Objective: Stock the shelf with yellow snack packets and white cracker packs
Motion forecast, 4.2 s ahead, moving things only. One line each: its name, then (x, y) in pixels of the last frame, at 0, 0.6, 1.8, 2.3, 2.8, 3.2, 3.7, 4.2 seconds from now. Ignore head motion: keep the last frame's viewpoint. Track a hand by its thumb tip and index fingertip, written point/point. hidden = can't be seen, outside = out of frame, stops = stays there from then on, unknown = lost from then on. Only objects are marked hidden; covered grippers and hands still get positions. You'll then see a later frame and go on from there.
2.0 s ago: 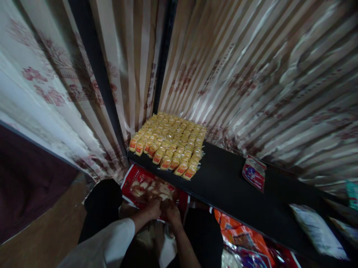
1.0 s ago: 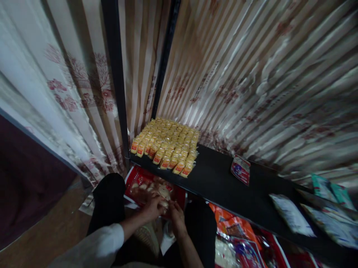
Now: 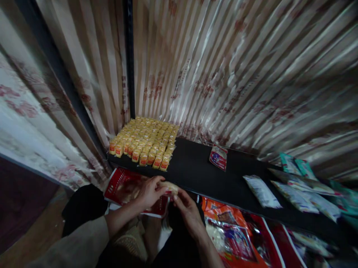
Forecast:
white cracker pack with red label: (169, 188) (195, 176) (184, 136) stops
left hand: (165, 189)/(165, 183) (187, 170)/(187, 170) (189, 141)/(188, 143) unknown
right hand: (174, 197)/(171, 191) (200, 178)/(196, 177) (187, 139)/(186, 140) (187, 138)/(187, 138) unknown

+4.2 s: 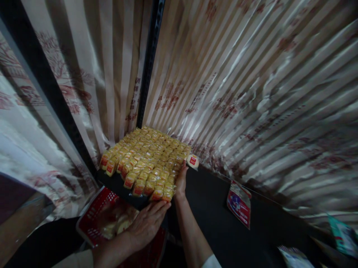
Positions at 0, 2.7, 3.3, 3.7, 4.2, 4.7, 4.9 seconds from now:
left hand: (157, 216)/(169, 208) (154, 219)/(169, 207) (158, 227)/(171, 212) (162, 228)/(173, 211) (173, 236)/(174, 221) (167, 225)/(174, 209) (164, 223)/(173, 207)

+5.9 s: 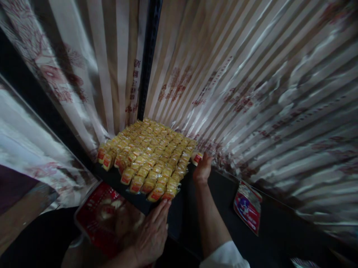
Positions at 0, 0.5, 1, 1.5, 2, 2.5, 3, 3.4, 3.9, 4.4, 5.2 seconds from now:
left hand: (164, 224)/(172, 206) (156, 229)/(167, 213) (154, 222)/(157, 201) (155, 220)/(158, 199) (155, 219)/(158, 199) (155, 220)/(160, 199) (152, 223)/(158, 206) (147, 218)/(149, 198) (149, 214)/(153, 195) (150, 213)/(153, 193) (138, 219)/(143, 199)
right hand: (212, 158)/(204, 150) (208, 200)/(198, 181) (188, 172)/(185, 160) (190, 169)/(187, 158) (192, 164)/(183, 156) (185, 161)/(177, 156) (191, 178)/(177, 167) (167, 177)/(159, 168) (161, 169)/(157, 164) (163, 159)/(161, 158) (165, 180)/(157, 170)

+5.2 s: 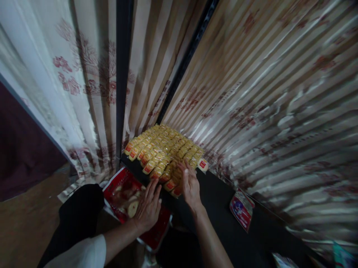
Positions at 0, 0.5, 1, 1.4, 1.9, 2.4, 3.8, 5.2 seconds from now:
left hand: (158, 199)/(163, 185) (155, 192)/(159, 179) (154, 191)/(160, 179) (155, 192)/(160, 179) (155, 190)/(160, 177) (151, 190)/(158, 181) (147, 179)/(152, 167) (150, 178)/(155, 167)
right hand: (185, 170)/(176, 165) (166, 163)/(164, 160) (170, 155)/(168, 154) (174, 148)/(174, 148) (177, 142)/(177, 142) (177, 159)/(174, 154) (159, 157)/(160, 153) (157, 149)/(164, 139)

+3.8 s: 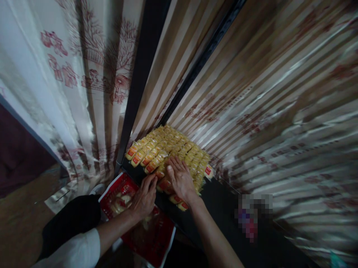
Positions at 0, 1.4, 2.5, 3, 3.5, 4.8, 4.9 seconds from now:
left hand: (153, 190)/(159, 176) (155, 189)/(161, 176) (145, 180)/(152, 171) (138, 165)/(136, 154) (139, 165)/(136, 153) (146, 175)/(151, 166) (145, 176)/(151, 166)
right hand: (168, 166)/(167, 160) (164, 156)/(170, 144) (155, 163)/(160, 148) (155, 164)/(160, 148) (155, 164)/(158, 149) (155, 168)/(157, 156) (155, 167)/(157, 155)

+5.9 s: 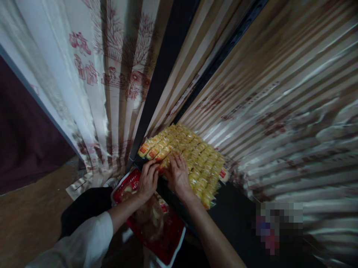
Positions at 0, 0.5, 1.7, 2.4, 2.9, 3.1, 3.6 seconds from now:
left hand: (156, 171)/(160, 165) (147, 156)/(146, 143) (158, 164)/(159, 151) (156, 168)/(154, 154) (161, 172)/(157, 156) (161, 173)/(158, 157) (152, 174)/(155, 170)

